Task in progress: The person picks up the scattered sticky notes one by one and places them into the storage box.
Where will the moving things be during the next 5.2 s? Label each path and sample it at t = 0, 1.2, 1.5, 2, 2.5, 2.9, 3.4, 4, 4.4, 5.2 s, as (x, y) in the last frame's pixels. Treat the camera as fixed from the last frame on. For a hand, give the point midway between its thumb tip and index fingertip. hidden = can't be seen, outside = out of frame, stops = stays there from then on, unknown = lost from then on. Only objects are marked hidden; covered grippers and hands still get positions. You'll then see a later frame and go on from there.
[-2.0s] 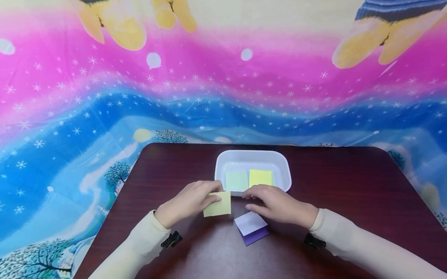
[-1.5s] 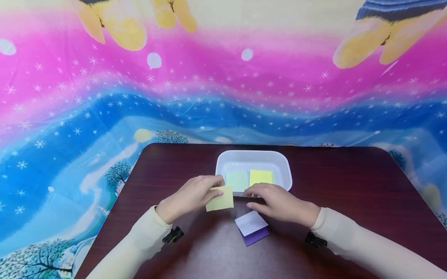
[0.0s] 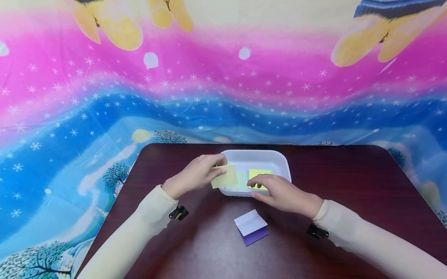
pale yellow sticky note pad: (224, 177) (235, 172) (235, 174) (237, 178) stops
left hand: (227, 172) (240, 166) (242, 167) (243, 171) (244, 171) (246, 171) (246, 169) (246, 168) (246, 168) (248, 171)

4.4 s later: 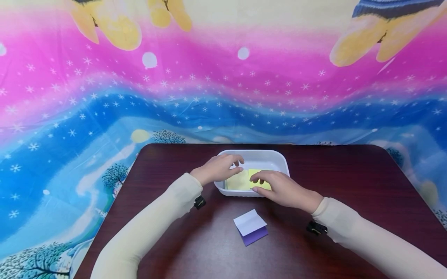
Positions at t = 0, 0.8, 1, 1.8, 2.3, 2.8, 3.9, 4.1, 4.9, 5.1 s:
left hand: (246, 167) (247, 171) (248, 174) (245, 181) (244, 185) (241, 191) (238, 204) (238, 205) (235, 209) (235, 210)

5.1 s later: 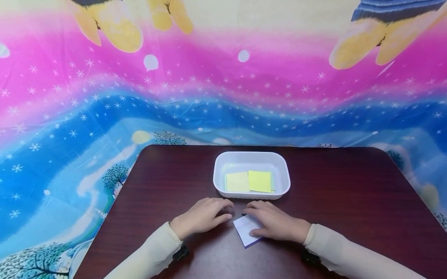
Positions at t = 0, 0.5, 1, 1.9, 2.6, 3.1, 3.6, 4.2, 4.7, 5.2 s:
purple sticky note pad: (250, 229) (250, 230) (250, 231) (250, 231) (251, 229) (252, 224) (254, 220) (256, 216) stops
right hand: (248, 223) (249, 224) (249, 227) (247, 227) (247, 222) (248, 219) (250, 215) (254, 212) stops

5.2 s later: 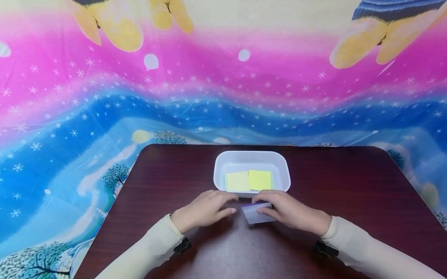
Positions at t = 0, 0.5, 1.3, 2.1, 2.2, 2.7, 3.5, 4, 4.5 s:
purple sticky note pad: (258, 213) (261, 211) (264, 206) (269, 197) (270, 195) (270, 190) (271, 180) (270, 176) (268, 176)
left hand: (239, 206) (240, 205) (242, 199) (246, 193) (246, 192) (248, 189) (248, 185) (248, 182) (248, 180)
right hand: (256, 209) (259, 207) (263, 201) (269, 193) (269, 192) (270, 186) (272, 174) (270, 171) (268, 170)

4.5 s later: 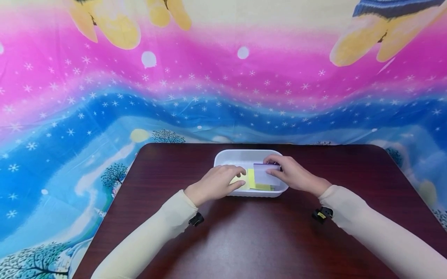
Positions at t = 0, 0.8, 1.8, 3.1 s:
right hand: (267, 169) (263, 171) (260, 172) (258, 171)

